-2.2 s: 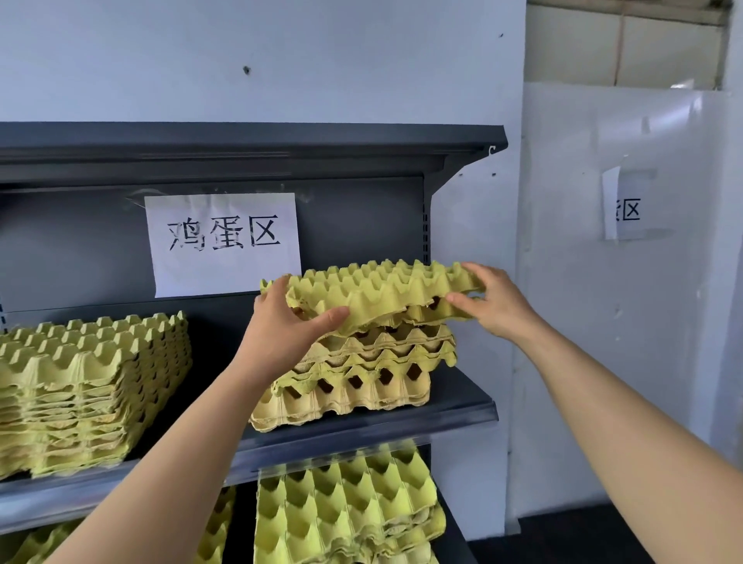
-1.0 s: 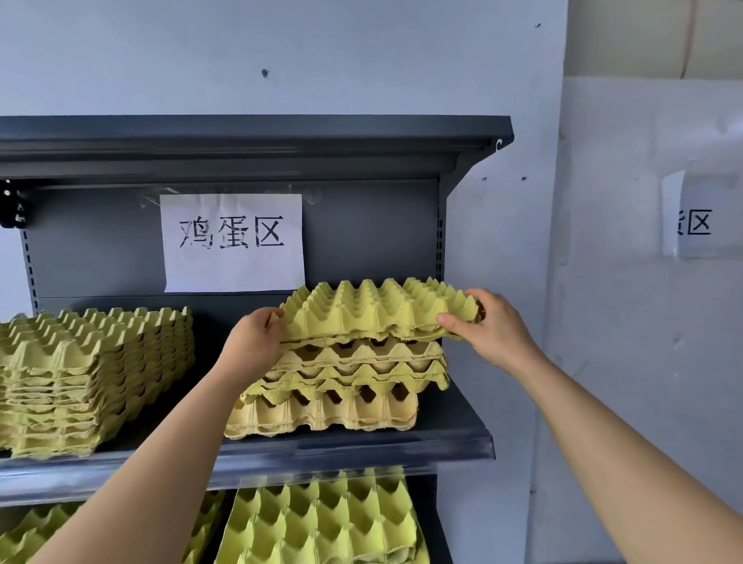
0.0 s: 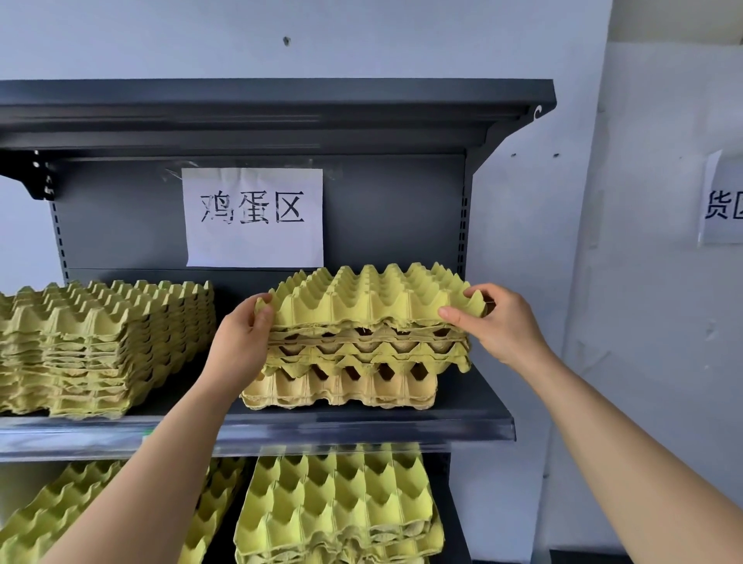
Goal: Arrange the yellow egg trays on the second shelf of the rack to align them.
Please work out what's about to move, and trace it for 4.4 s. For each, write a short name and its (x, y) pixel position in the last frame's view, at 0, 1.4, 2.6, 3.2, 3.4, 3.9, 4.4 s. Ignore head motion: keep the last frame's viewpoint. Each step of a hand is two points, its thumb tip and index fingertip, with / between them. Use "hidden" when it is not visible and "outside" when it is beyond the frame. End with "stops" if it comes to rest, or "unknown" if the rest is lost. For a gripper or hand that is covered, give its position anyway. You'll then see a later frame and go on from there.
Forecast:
stack of yellow egg trays: (371, 312) (366, 305) (359, 308) (348, 314) (348, 316) (353, 320) (362, 323)
left hand: (267, 302)/(271, 292) (391, 302)/(335, 269) (289, 298)/(294, 275) (297, 318)/(296, 312) (298, 319)/(291, 325) (296, 328)/(282, 293) (313, 373)/(288, 300)
right hand: (441, 309)/(462, 291) (436, 305)/(424, 283) (410, 304)/(412, 291) (397, 317)/(397, 312) (396, 320)/(398, 299) (409, 301)/(428, 290) (418, 371)/(452, 300)

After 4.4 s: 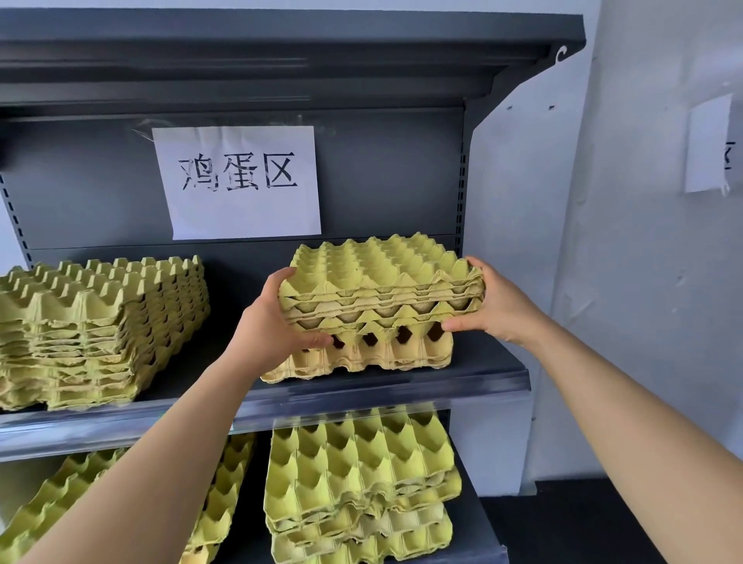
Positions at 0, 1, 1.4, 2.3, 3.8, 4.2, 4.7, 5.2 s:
stack of yellow egg trays: (378, 288) (358, 285) (369, 278) (347, 293) (339, 292) (352, 305) (358, 309) (361, 322)
left hand: (334, 342)/(298, 269) (297, 332)/(274, 267) (301, 333)/(276, 266) (371, 296)/(270, 289) (253, 259)/(276, 272) (263, 292)/(275, 297) (263, 289)/(261, 293) (296, 275)/(293, 274)
right hand: (439, 332)/(464, 260) (416, 314)/(431, 259) (429, 311)/(446, 272) (420, 345)/(424, 283) (384, 328)/(385, 256) (384, 343)/(381, 274) (380, 314)/(390, 274) (397, 260)/(401, 252)

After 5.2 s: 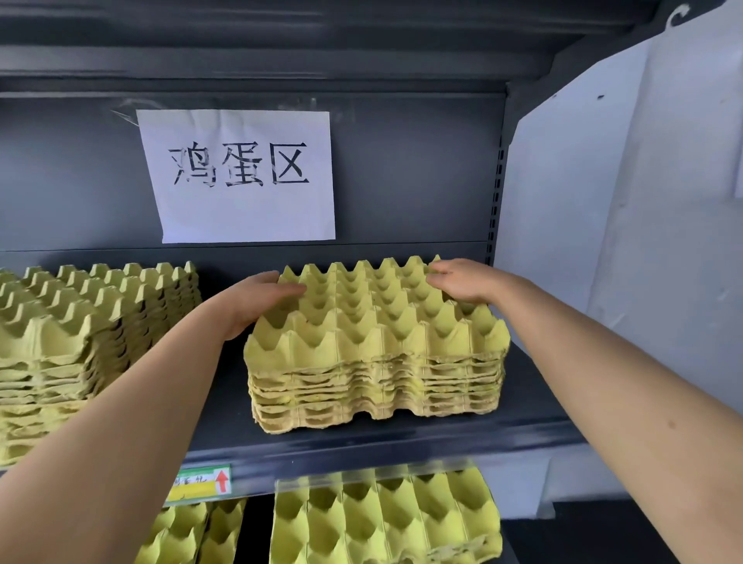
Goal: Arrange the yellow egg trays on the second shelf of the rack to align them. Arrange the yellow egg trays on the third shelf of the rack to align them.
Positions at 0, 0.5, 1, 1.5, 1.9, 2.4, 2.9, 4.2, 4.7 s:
stack of yellow egg trays: (374, 335) (375, 337) (379, 325) (396, 317) (410, 310) stops
stack of yellow egg trays: (180, 535) (180, 535) (180, 535) (180, 535) (180, 535) (180, 535) outside outside outside
left hand: (309, 292)/(306, 290) (310, 292)/(308, 295) (313, 355)/(305, 344) (331, 368)/(308, 369) (274, 561)/(256, 513) outside outside outside outside
right hand: (427, 274)/(429, 263) (421, 287)/(430, 288) (452, 360)/(468, 301) (478, 370)/(503, 319) (430, 495)/(431, 438) outside outside/(193, 546) (166, 548)/(190, 515) outside/(232, 539)

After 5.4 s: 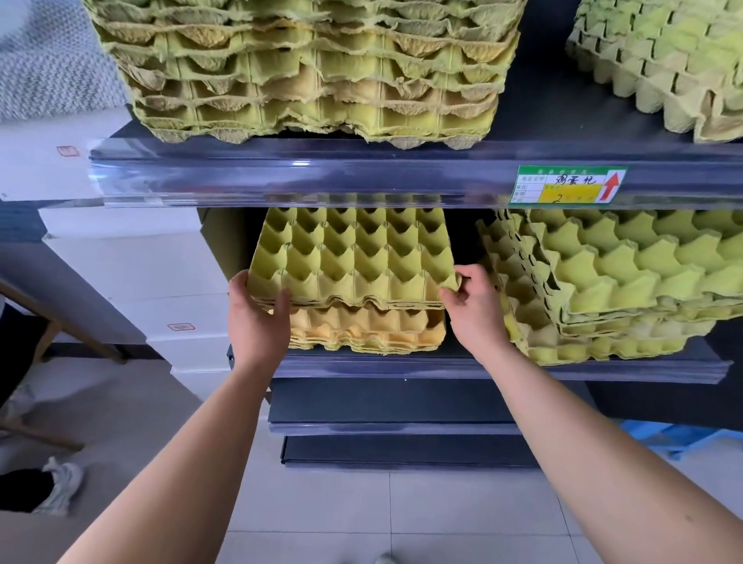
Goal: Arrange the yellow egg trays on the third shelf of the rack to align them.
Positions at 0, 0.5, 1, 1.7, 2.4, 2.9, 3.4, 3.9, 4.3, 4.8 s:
stack of yellow egg trays: (354, 265) (339, 273) (357, 264) (365, 271) (339, 268) (338, 274) (342, 273) (343, 273) (343, 272) (337, 279)
left hand: (283, 289)/(254, 276) (274, 311)/(246, 299) (292, 291)/(261, 279) (308, 314)/(275, 302) (278, 303)/(247, 294) (278, 313)/(244, 297) (302, 298)/(262, 269) (296, 308)/(258, 275) (293, 306)/(260, 277) (412, 307)/(396, 293)
right hand: (443, 285)/(453, 267) (419, 307)/(429, 289) (443, 299)/(454, 263) (446, 317)/(458, 287) (417, 304)/(428, 273) (409, 320)/(425, 288) (398, 292)/(415, 259) (385, 311)/(410, 276) (385, 313)/(411, 280) (506, 328)/(499, 320)

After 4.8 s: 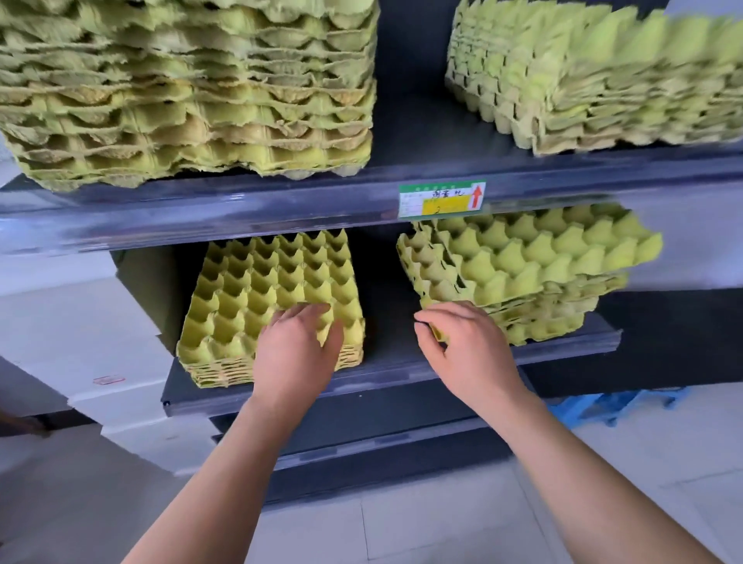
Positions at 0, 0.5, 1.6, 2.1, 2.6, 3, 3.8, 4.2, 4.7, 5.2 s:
stack of yellow egg trays: (528, 265) (490, 266) (472, 267) (473, 268) (478, 265) (478, 265) (478, 266) (477, 268) (461, 269) (462, 276)
left hand: (338, 319)/(324, 309) (527, 289)/(471, 264) (510, 277)/(467, 271) (510, 280)/(484, 278) (531, 270)/(470, 268) (501, 269)/(461, 266) (489, 300)/(469, 269) (491, 298)/(465, 270) (467, 301)/(444, 271) (488, 290)/(441, 285)
right hand: (421, 326)/(416, 320) (632, 267)/(649, 241) (631, 254)/(627, 262) (628, 257)/(617, 246) (642, 234)/(624, 236) (639, 239)/(622, 233) (639, 249)/(622, 240) (628, 254)/(613, 238) (609, 259)/(594, 248) (595, 269)/(584, 256)

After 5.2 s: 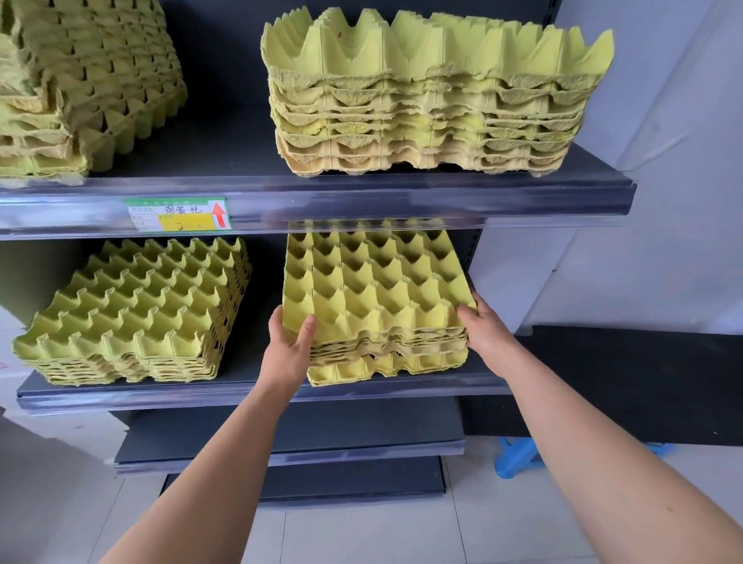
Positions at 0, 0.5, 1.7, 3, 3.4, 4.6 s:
stack of yellow egg trays: (375, 297) (388, 296) (389, 283) (401, 293) (388, 296) (368, 306)
left hand: (312, 316)/(281, 305) (328, 311)/(299, 302) (325, 287)/(292, 278) (327, 295)/(279, 310) (412, 314)/(327, 327) (324, 329)/(297, 313)
right hand: (456, 303)/(458, 287) (471, 307)/(465, 293) (469, 289)/(466, 270) (476, 321)/(481, 294) (456, 307)/(464, 300) (443, 283)/(480, 284)

